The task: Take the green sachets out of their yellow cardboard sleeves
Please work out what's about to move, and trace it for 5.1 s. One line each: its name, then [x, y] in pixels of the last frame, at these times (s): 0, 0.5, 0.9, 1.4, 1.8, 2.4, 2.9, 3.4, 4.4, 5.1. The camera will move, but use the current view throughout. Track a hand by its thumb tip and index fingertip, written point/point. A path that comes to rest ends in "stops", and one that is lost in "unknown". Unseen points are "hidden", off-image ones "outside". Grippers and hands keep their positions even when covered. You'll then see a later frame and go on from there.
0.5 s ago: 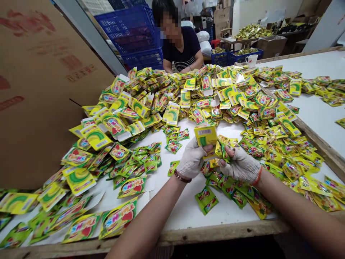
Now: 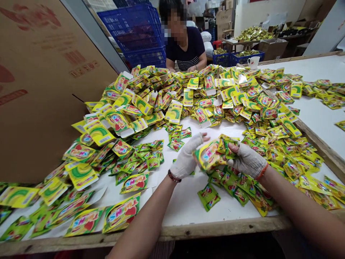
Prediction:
yellow cardboard sleeve: [209, 155] [210, 152] [218, 160] [220, 163] [222, 164] [217, 160] [215, 158] [215, 156] [165, 203] [157, 201]
bunch of green and yellow sachets: [229, 145] [225, 149] [229, 154] [230, 154] [230, 156] [226, 151] [229, 146] [225, 149] hidden hidden
small green sachet: [177, 166] [177, 166] [177, 166] [177, 166] [177, 166] [177, 166] [177, 166] [177, 166] [177, 166] [201, 153]
left hand: [206, 149]/[207, 139] [210, 161]/[206, 147] [217, 167]/[214, 155] [221, 170]/[217, 159] [220, 170]/[218, 156] [215, 166]/[213, 154] [220, 165]/[213, 156] [214, 164]/[211, 151] [175, 185]/[175, 176] [199, 153]/[198, 154]
right hand: [227, 144]/[226, 143] [222, 146]/[223, 143] [229, 143]/[234, 149] [228, 143]/[233, 149] [229, 143]/[231, 148] [226, 149]/[224, 142] [230, 143]/[232, 138] [227, 150]/[223, 139] [223, 154]/[222, 154] [223, 149]/[226, 153]

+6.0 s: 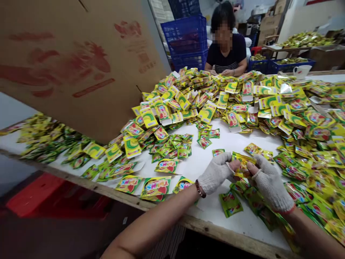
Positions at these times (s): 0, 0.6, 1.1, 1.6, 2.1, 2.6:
bunch of green and yellow sachets: [243, 165] [245, 167] [246, 165] [252, 158] [254, 175] [245, 167]
yellow cardboard sleeve: hidden hidden [205, 136] [229, 164] [227, 166] [232, 173]
left hand: [243, 161]/[238, 165] [194, 129]/[193, 127] [202, 133]/[204, 134] [228, 172]/[230, 155] [224, 172]/[229, 157] [229, 179]/[233, 164]
right hand: [245, 163]/[248, 167] [242, 166]/[240, 158] [246, 168]/[238, 157] [250, 157]/[248, 150] [250, 172]/[245, 170] [245, 162]/[246, 165]

